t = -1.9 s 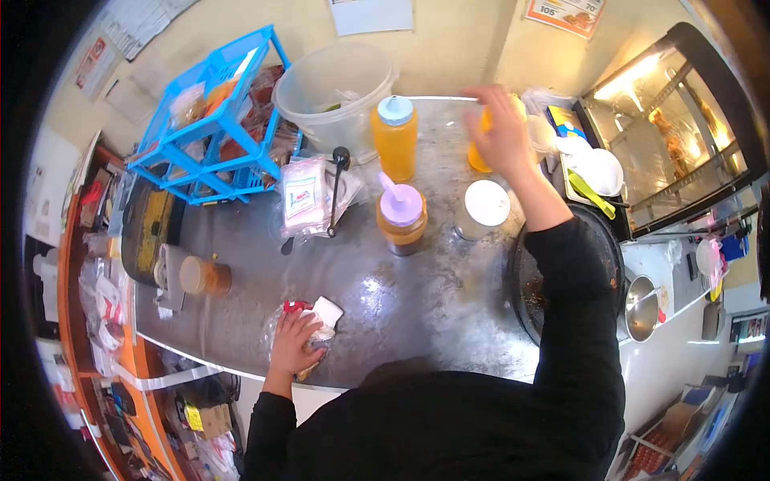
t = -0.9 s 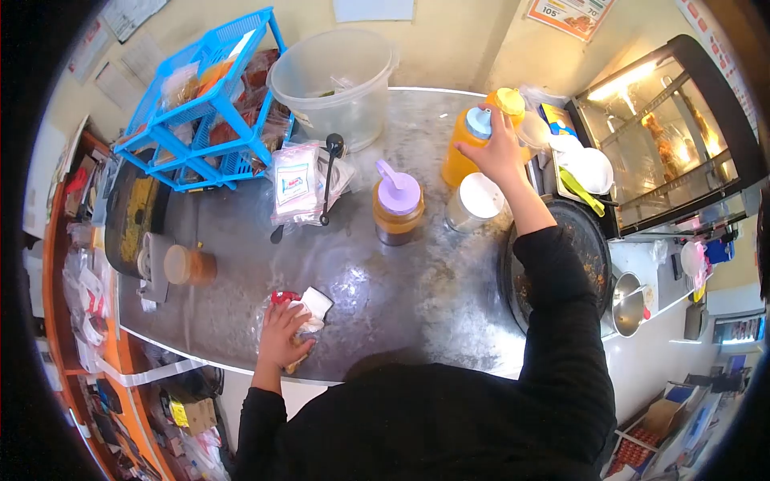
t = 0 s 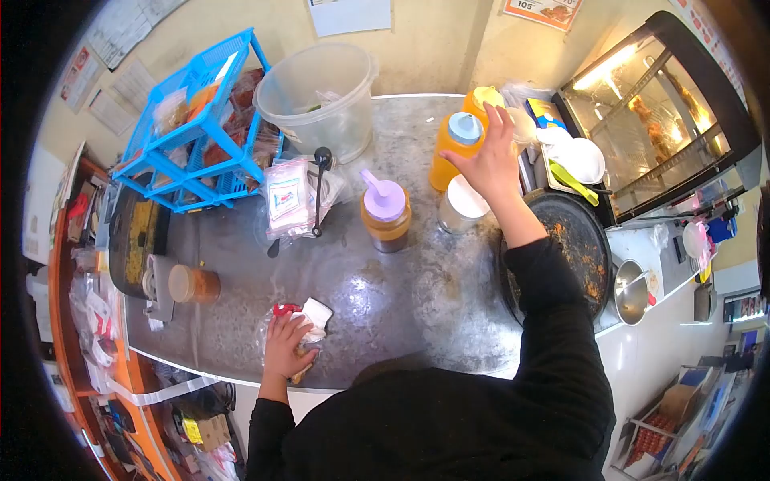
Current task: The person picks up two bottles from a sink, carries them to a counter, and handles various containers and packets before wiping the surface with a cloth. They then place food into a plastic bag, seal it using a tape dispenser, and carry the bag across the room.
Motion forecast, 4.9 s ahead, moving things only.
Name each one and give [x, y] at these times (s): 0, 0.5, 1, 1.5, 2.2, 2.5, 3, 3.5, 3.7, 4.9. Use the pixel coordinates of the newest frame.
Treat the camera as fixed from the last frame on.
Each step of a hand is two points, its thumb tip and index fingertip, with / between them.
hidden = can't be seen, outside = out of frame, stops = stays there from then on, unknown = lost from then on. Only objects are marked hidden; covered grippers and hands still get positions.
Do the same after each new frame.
jar with white lid: [463, 204] [478, 194] [496, 175] stops
brown sauce bottle with purple cap: [385, 214] [385, 214] [385, 214] [387, 177] [406, 137] stops
plastic jar of brown seasoning: [192, 284] [192, 284] [192, 284] [192, 284] [192, 284] [192, 284] [198, 282] [320, 285] [429, 229] [478, 200]
left hand: [315, 351]/[310, 328] [315, 351]/[310, 328] [313, 351]/[309, 328] [314, 351]/[310, 329] [309, 350]/[298, 323] [284, 341]/[280, 329] [195, 280]/[170, 259] [319, 304]/[311, 262] [441, 256]/[445, 214] [269, 217]/[280, 210]
right hand: [449, 151]/[488, 107] [474, 211]/[496, 180] [432, 207]/[463, 160] [367, 195]/[410, 154] [375, 182]/[381, 162] [278, 337]/[277, 326] [288, 362]/[278, 344] [336, 364]/[326, 348] [355, 366]/[345, 350] [352, 359]/[337, 344]

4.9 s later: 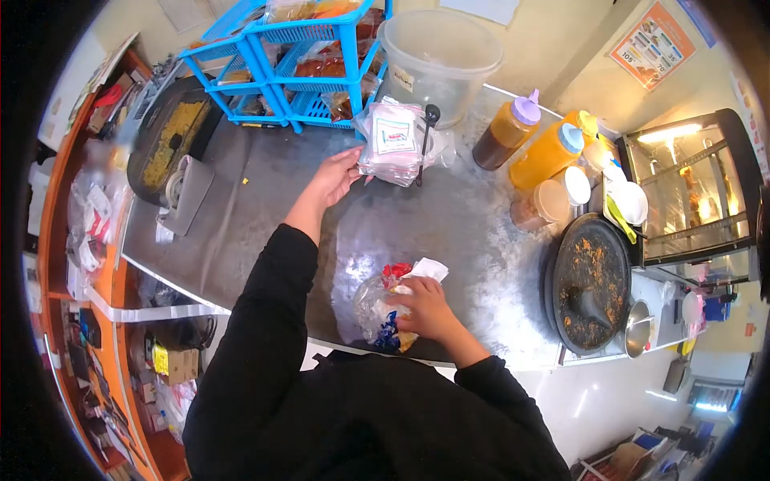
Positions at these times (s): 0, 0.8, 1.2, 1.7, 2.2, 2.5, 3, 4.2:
container topped with packets and a black spoon: [396, 142] [408, 148] [453, 179] [495, 200] stops
large translucent plastic tub: [438, 66] [438, 66] [438, 66] [438, 66] [438, 66] [434, 72] [435, 106] [426, 111]
left hand: [357, 151]/[368, 149] [372, 164]/[381, 153] [417, 191]/[426, 180] [464, 211]/[474, 200] [452, 95]/[439, 69] [419, 90]/[439, 74] [403, 144]/[420, 108] [359, 190]/[357, 168]

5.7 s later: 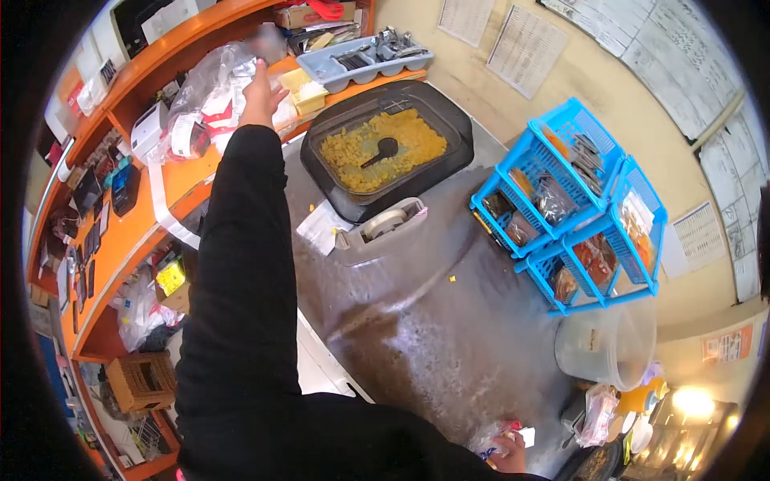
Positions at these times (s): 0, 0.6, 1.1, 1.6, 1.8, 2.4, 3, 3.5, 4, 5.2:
crumpled clear plastic bag with red and blue print: [492, 439] [492, 439] [463, 389] [447, 386] [423, 364] [322, 297] [348, 307] stops
white paper napkin: [526, 437] [526, 437] [497, 407] [507, 411] [511, 399] [485, 263] [437, 280] [428, 256] [329, 236] [336, 303]
gray tape dispenser: [385, 228] [385, 228] [385, 228] [385, 228] [385, 228] [385, 228] [385, 228] [396, 231] [404, 235] [404, 235]
left hand: [265, 59]/[269, 73] [318, 227]/[315, 216] [454, 441]/[476, 418] [445, 428]/[456, 413] [412, 415]/[428, 398] [293, 325]/[310, 308] [316, 319]/[332, 285] [342, 260]/[353, 247] [302, 207]/[309, 197] [303, 327]/[314, 258]
right hand: [491, 455]/[495, 441] [483, 449]/[491, 433] [462, 419]/[486, 395] [500, 430]/[498, 416] [506, 416]/[516, 401] [473, 266]/[479, 255] [437, 285]/[432, 278] [421, 261]/[417, 247] [336, 238]/[331, 232] [348, 316]/[343, 304]

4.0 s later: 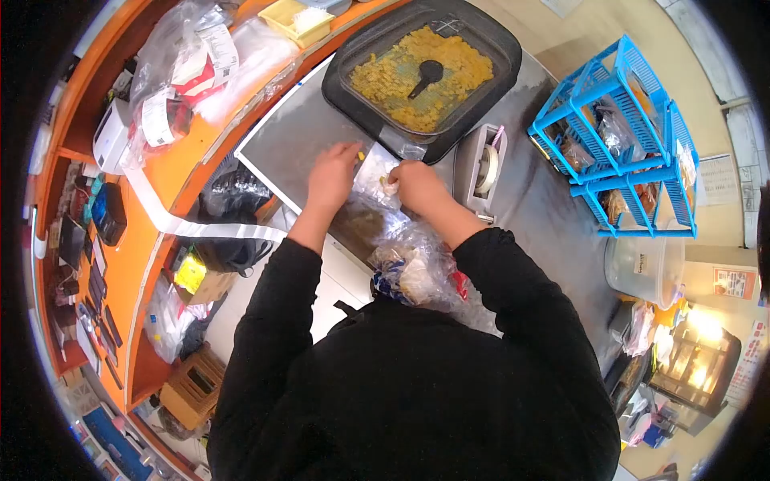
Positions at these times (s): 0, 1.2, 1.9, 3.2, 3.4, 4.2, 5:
crumpled clear plastic bag with red and blue print: [416, 266] [420, 263] [424, 275] [426, 277] [426, 279] [421, 276] [415, 300]
white paper napkin: [387, 184] [423, 262] hidden hidden hidden hidden hidden
gray tape dispenser: [481, 172] [481, 172] [481, 172] [481, 175] [484, 164] [520, 103] [520, 103]
left hand: [355, 161]/[361, 146] [406, 304]/[405, 227] [407, 291]/[423, 277] [402, 287]/[422, 276] [402, 287]/[423, 275] [400, 288]/[423, 275] [416, 308]/[426, 302]
right hand: [401, 186]/[392, 180] [444, 275]/[438, 265] [549, 183]/[559, 171] [467, 233]/[507, 182] [449, 208]/[498, 177] [501, 166]/[511, 154] [439, 341]/[441, 312]

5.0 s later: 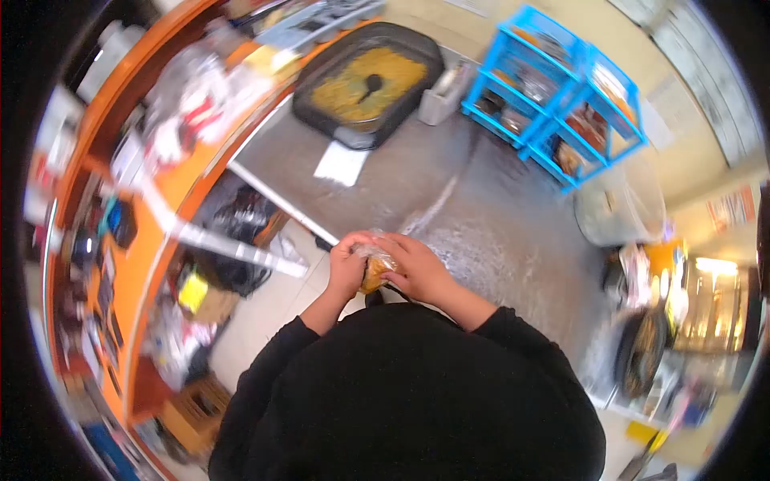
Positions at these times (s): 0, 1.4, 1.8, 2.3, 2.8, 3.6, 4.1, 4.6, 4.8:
crumpled clear plastic bag with red and blue print: [377, 265] [192, 390] [177, 373] [171, 332] [175, 192] [202, 155] [201, 176] [210, 157] [188, 196]
left hand: [365, 253]/[371, 244] [178, 394]/[181, 383] [162, 370]/[163, 360] [154, 318]/[157, 310] [161, 228]/[173, 230] [158, 279]/[166, 280] [156, 272]/[162, 273] [154, 301]/[160, 301] [166, 335]/[175, 334]
right hand: [386, 278]/[377, 239] [188, 329]/[184, 325] [190, 203]/[185, 202] [193, 148]/[193, 146] [171, 183]/[162, 175] [200, 153]/[197, 152] [198, 167]/[191, 170] [207, 154]/[204, 154] [185, 193]/[181, 192]

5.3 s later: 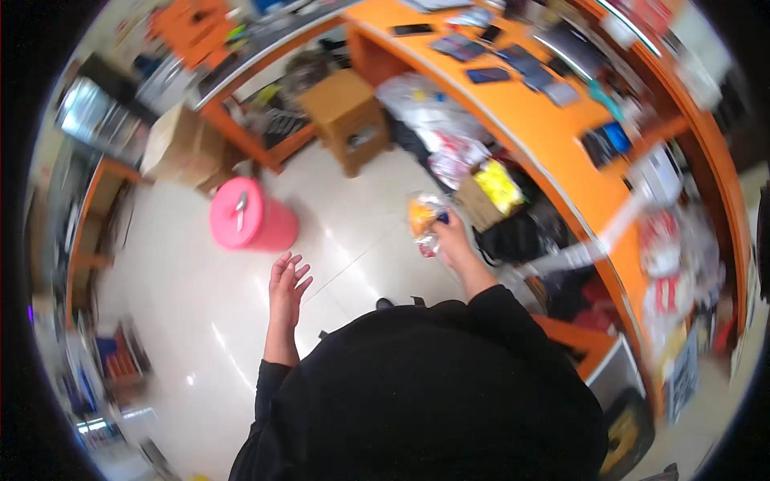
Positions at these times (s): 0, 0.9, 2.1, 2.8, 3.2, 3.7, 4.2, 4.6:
crumpled clear plastic bag with red and blue print: [427, 221] [217, 187] [130, 170] [141, 100] [161, 108] hidden hidden hidden
left hand: [289, 266]/[290, 255] [188, 247]/[191, 246] [141, 318]/[144, 322] [136, 241]/[138, 243] [136, 199]/[138, 201] [154, 187]/[154, 189] [181, 225]/[186, 225] [185, 242]/[190, 238]
right hand: [427, 225]/[427, 208] [212, 179]/[211, 168] [123, 166]/[127, 165] [139, 103]/[143, 97] [163, 98]/[170, 88] [143, 177]/[145, 170] [141, 307]/[143, 307] [152, 326]/[152, 322]

